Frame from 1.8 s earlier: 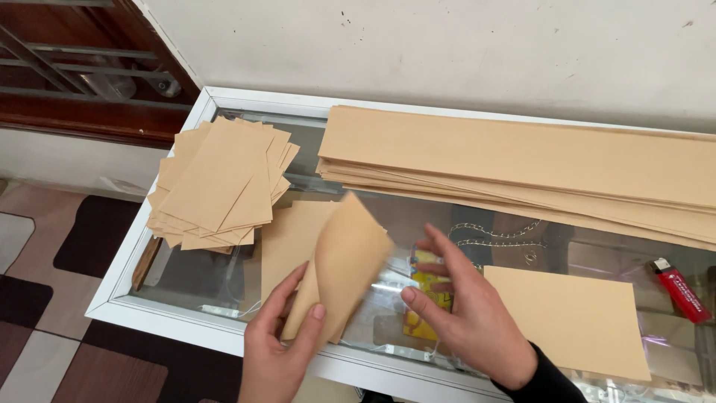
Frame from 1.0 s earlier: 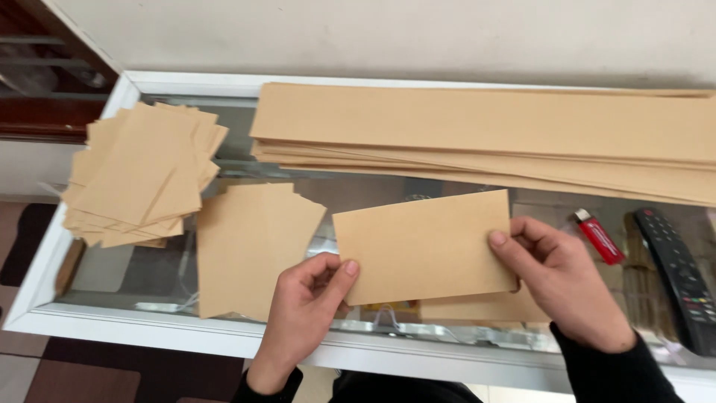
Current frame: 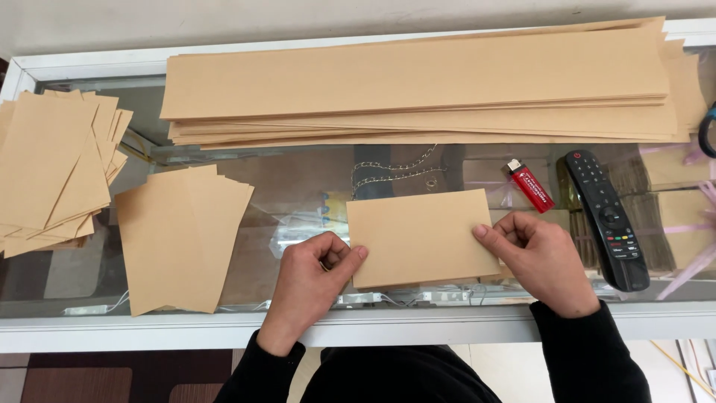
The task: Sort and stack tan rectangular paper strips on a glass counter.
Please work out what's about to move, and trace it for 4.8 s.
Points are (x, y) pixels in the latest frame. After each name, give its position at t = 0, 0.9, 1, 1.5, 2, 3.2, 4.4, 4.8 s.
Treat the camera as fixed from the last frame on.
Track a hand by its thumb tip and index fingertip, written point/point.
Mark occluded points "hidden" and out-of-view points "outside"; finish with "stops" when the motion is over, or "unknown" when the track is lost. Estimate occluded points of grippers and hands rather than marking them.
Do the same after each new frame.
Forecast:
tan paper rectangle: (423, 237) (417, 239) (416, 239) (400, 252) (400, 252) (400, 252) hidden hidden
tan paper rectangle: (173, 241) (173, 241) (173, 241) (173, 241) (192, 244) (340, 245) (424, 237) (424, 238)
left hand: (363, 251)/(341, 271) (363, 267)/(344, 236) (369, 271)/(342, 236) (227, 280)/(203, 249) (226, 299)/(190, 264) (259, 253)/(262, 264) (367, 241)/(345, 262) (366, 244)/(343, 262)
right hand: (477, 229)/(500, 253) (484, 236)/(482, 221) (482, 238)/(480, 222) (444, 221)/(441, 200) (245, 308)/(243, 279) (410, 218)/(405, 223) (478, 225)/(502, 251) (480, 226)/(505, 243)

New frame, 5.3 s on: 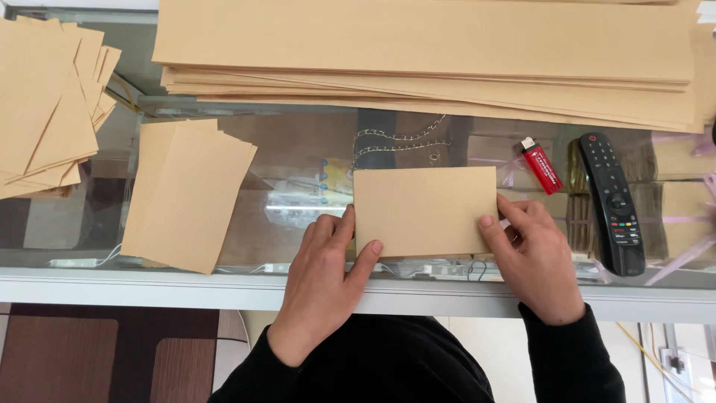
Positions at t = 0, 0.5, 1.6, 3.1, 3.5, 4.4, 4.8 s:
tan paper rectangle: (425, 212) (411, 220) (411, 220) (411, 220) hidden hidden hidden
tan paper rectangle: (188, 196) (188, 196) (195, 213) (368, 214) (442, 203) (444, 211) (445, 210)
left hand: (376, 245)/(355, 205) (234, 244)/(202, 208) (180, 250)/(162, 214) (283, 215)/(287, 226) (366, 204)/(348, 226) (371, 209)/(347, 228) (377, 241)/(354, 209)
right hand: (486, 220)/(489, 196) (441, 195)/(439, 171) (276, 234)/(274, 210) (445, 200)/(441, 205) (500, 196)/(511, 215) (485, 211)/(510, 228) (497, 218)/(497, 200)

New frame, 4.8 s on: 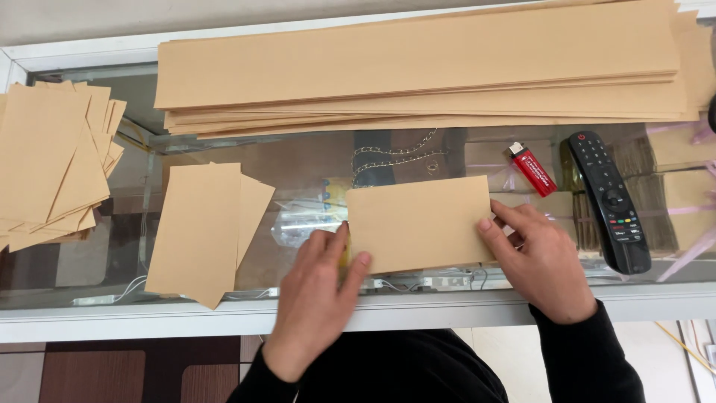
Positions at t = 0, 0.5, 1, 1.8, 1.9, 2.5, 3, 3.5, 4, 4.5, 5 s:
tan paper rectangle: (421, 224) (372, 239) (372, 239) (372, 239) (372, 239) hidden hidden hidden hidden hidden hidden
tan paper rectangle: (198, 228) (198, 228) (196, 231) (269, 251) (297, 240) (411, 224) (409, 229) (397, 230) stops
tan paper rectangle: (254, 207) (254, 207) (254, 207) (254, 207) (254, 207) (254, 207) (254, 207) (254, 207) (254, 207) (223, 239) (217, 254)
left hand: (365, 256)/(344, 225) (271, 255)/(247, 217) (229, 284)/(193, 244) (205, 260)/(208, 274) (239, 258)/(211, 295) (359, 235)/(335, 258) (361, 236)/(339, 256) (338, 232)/(338, 244) (341, 250)/(320, 214) (248, 283)/(213, 241) (155, 296)/(168, 287)
right hand: (485, 225)/(485, 207) (482, 194)/(487, 174) (262, 270)/(261, 239) (339, 219)/(332, 215) (372, 208)/(363, 203) (483, 205)/(504, 233) (475, 211)/(495, 234) (495, 211)/(498, 210) (483, 224)/(494, 195) (335, 233)/(330, 206) (295, 238)/(314, 144)

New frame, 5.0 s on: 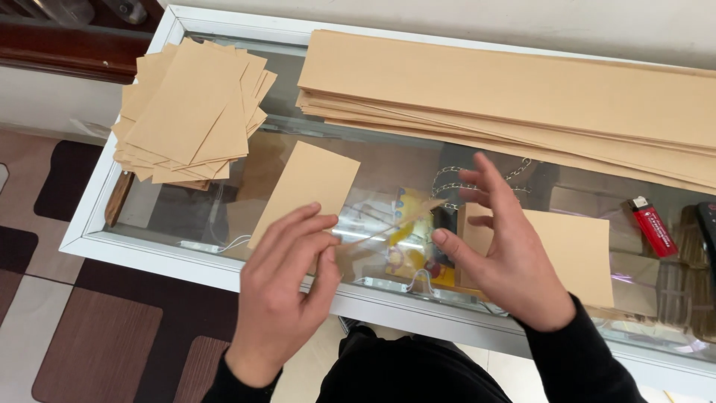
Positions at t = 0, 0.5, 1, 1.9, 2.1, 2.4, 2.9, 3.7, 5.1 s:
tan paper rectangle: (375, 229) (424, 241) (525, 240) (534, 256) (532, 256) (539, 257) (539, 257) (539, 257) hidden
tan paper rectangle: (307, 196) (307, 196) (307, 196) (307, 196) (307, 196) (307, 196) (317, 208) (317, 216) (539, 261)
left hand: (329, 250)/(337, 246) (359, 244)/(347, 240) (453, 240)/(431, 255) (475, 245)/(452, 258) (475, 244)/(450, 258) (458, 239)/(424, 261) (324, 248)/(298, 212) (295, 252)/(288, 205) (476, 256)/(453, 269)
right hand: (438, 235)/(479, 155) (486, 240)/(475, 242) (597, 244)/(587, 248) (594, 267)/(612, 295) (587, 268)/(609, 296) (622, 262)/(636, 275) (504, 237)/(507, 242) (374, 231)/(414, 166) (600, 270)/(613, 296)

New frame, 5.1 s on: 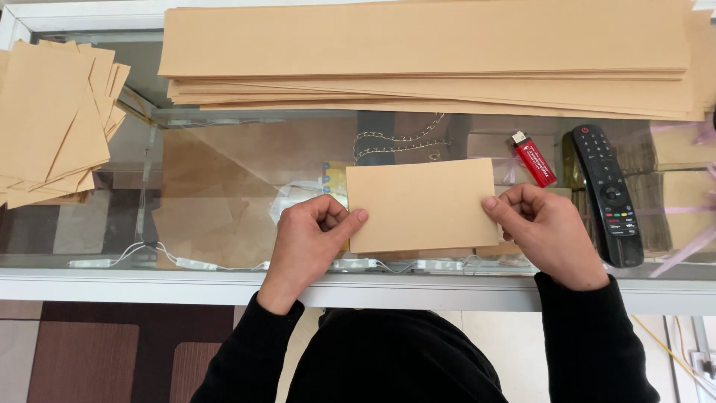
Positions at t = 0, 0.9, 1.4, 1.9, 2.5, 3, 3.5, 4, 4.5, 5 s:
tan paper rectangle: (422, 206) (405, 203) (405, 203) (405, 203) (405, 203) (405, 203) hidden hidden hidden hidden
tan paper rectangle: (38, 112) (38, 112) (38, 112) (11, 123) (119, 220) (377, 199) (419, 203) (420, 206) (375, 209) (375, 209)
left hand: (363, 215)/(340, 234) (307, 219)/(304, 222) (61, 195)/(50, 179) (6, 170)/(12, 160) (24, 249)/(39, 240) (292, 210)/(294, 222) (351, 210)/(336, 229) (355, 216)/(339, 233) (321, 217)/(300, 242) (12, 180)/(1, 168)
right hand: (486, 201)/(502, 223) (505, 180)/(513, 170) (272, 210)/(266, 195) (164, 238)/(173, 223) (218, 215)/(262, 89) (459, 185)/(455, 196) (479, 193)/(501, 219) (477, 198)/(499, 224) (511, 171)/(519, 189) (107, 168)/(114, 142)

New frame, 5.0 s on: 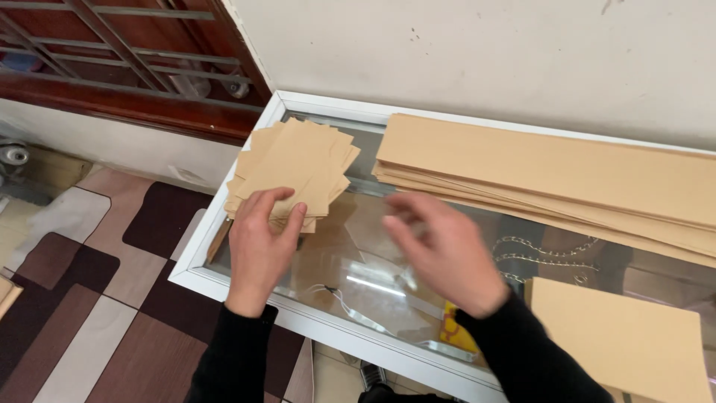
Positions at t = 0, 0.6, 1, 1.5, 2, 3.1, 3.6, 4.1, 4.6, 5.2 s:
tan paper rectangle: (291, 168) (299, 172) (293, 166) (458, 235) (604, 333) (602, 337) (601, 338) hidden hidden hidden
tan paper rectangle: hidden hidden hidden (282, 166) (282, 166) (282, 166) (282, 166) (282, 166) (285, 172) (246, 152)
left hand: (301, 207)/(292, 195) (302, 219)/(290, 186) (256, 187)/(260, 173) (397, 242)/(392, 253) (534, 309)/(506, 318) (533, 321)/(498, 321) (428, 268)/(414, 286) (294, 212)/(255, 193) (266, 200)/(261, 205) (274, 171)/(273, 187)
right hand: (386, 223)/(384, 204) (322, 216)/(322, 193) (336, 191)/(363, 142) (523, 235)/(506, 214) (689, 362)/(686, 379) (662, 354)/(695, 386) (612, 237)/(608, 230) (317, 193)/(311, 160) (296, 221)/(292, 181) (286, 198)/(272, 142)

